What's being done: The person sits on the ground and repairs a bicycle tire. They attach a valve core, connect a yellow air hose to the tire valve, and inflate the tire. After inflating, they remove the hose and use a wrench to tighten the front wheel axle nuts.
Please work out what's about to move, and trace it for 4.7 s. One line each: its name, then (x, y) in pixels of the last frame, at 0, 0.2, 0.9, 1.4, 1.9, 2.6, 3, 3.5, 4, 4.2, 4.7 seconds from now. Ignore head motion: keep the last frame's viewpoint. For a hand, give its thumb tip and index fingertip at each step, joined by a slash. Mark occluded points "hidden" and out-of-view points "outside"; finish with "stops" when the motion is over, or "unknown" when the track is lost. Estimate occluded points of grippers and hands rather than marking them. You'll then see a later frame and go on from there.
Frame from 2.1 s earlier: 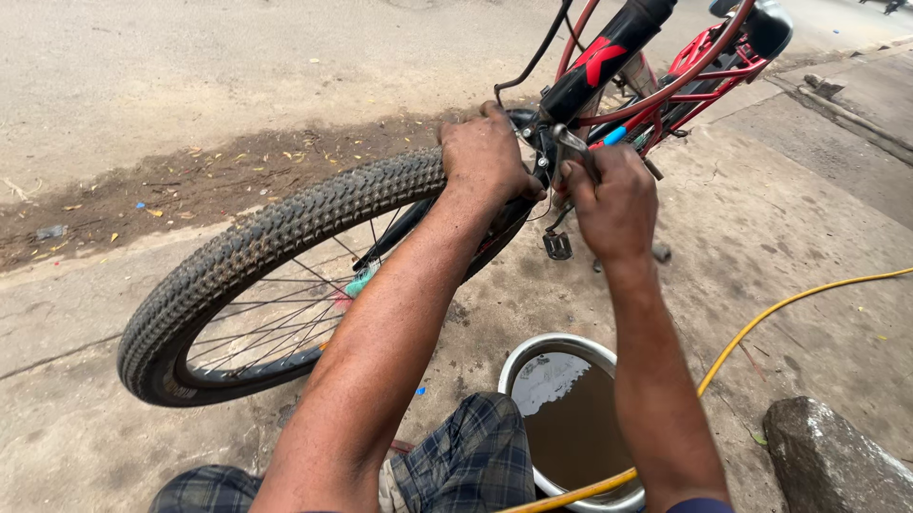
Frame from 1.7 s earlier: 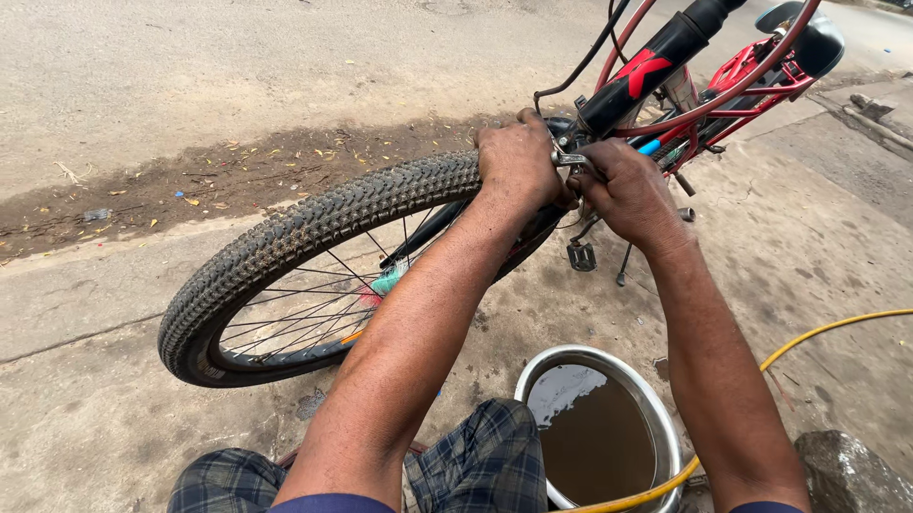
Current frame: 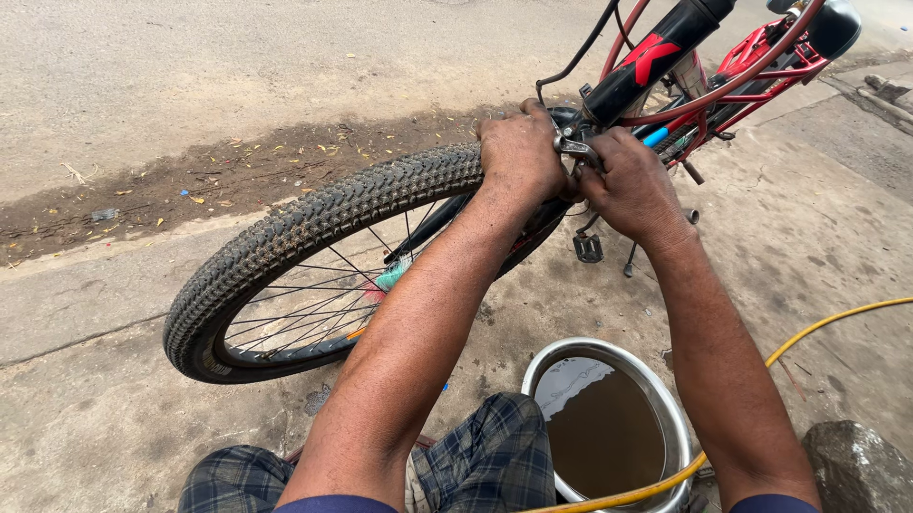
metal wrench: (622, 178) (624, 175) (621, 178) (646, 145) (711, 165) (683, 84) (627, 243) (716, 142) (605, 201) (585, 207) (689, 208)
right hand: (580, 171)/(589, 157) (577, 166)/(598, 164) (581, 166)/(588, 156) (608, 152)/(615, 172) (621, 174)/(633, 173) (610, 157)/(629, 144) (600, 205)/(617, 179) (609, 160)/(632, 159) (595, 194)/(613, 177) (576, 216)/(596, 188) (606, 183)/(641, 204)

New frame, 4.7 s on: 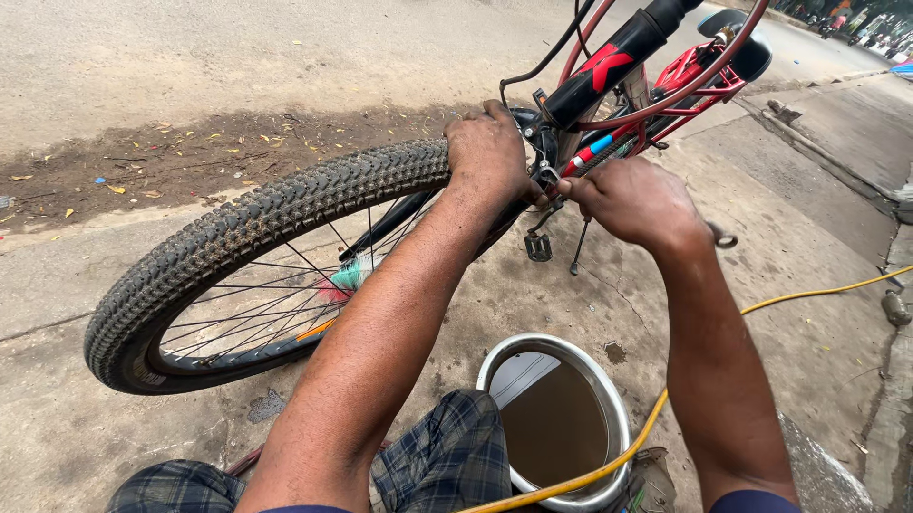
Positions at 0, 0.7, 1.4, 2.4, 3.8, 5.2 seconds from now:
metal wrench: (639, 208) (628, 222) (643, 162) (637, 145) (636, 142) (626, 202)
red and black bicycle: (545, 137) (546, 142) (545, 129) (543, 146) (550, 129) (527, 152)
left hand: (540, 206)/(482, 103) (512, 111)/(503, 118) (523, 129)/(501, 98) outside outside (468, 72)/(459, 39)
right hand: (564, 183)/(596, 204) (556, 186)/(571, 178) (554, 162)/(564, 159) (541, 182)/(558, 180) (551, 175)/(557, 169) (569, 176)/(567, 176)

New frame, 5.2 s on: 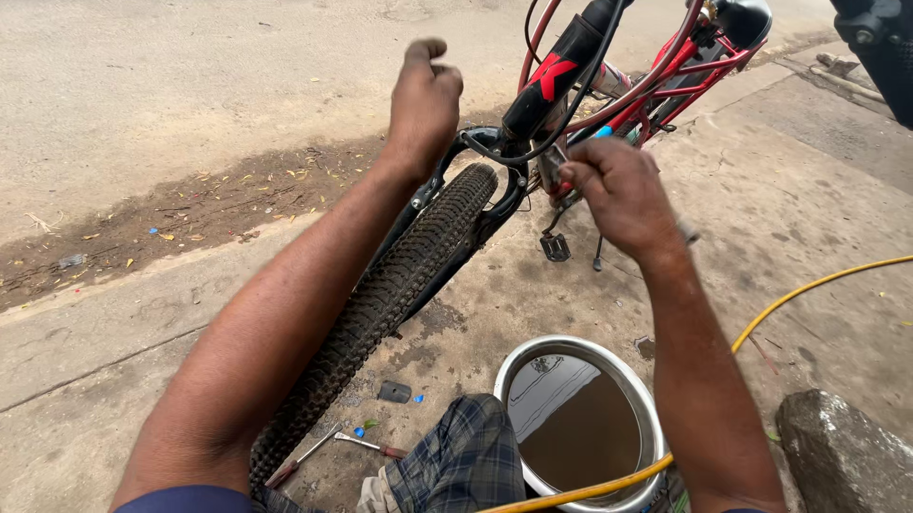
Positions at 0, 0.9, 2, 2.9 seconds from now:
metal wrench: (622, 192) (665, 141) (583, 220) (581, 240)
left hand: (452, 84)/(443, 52) (481, 177)/(469, 143) (509, 212)/(449, 154) (504, 194)/(434, 130)
right hand: (560, 173)/(560, 173) (571, 179)/(573, 169) (533, 208)/(540, 189) (549, 212)/(555, 202)

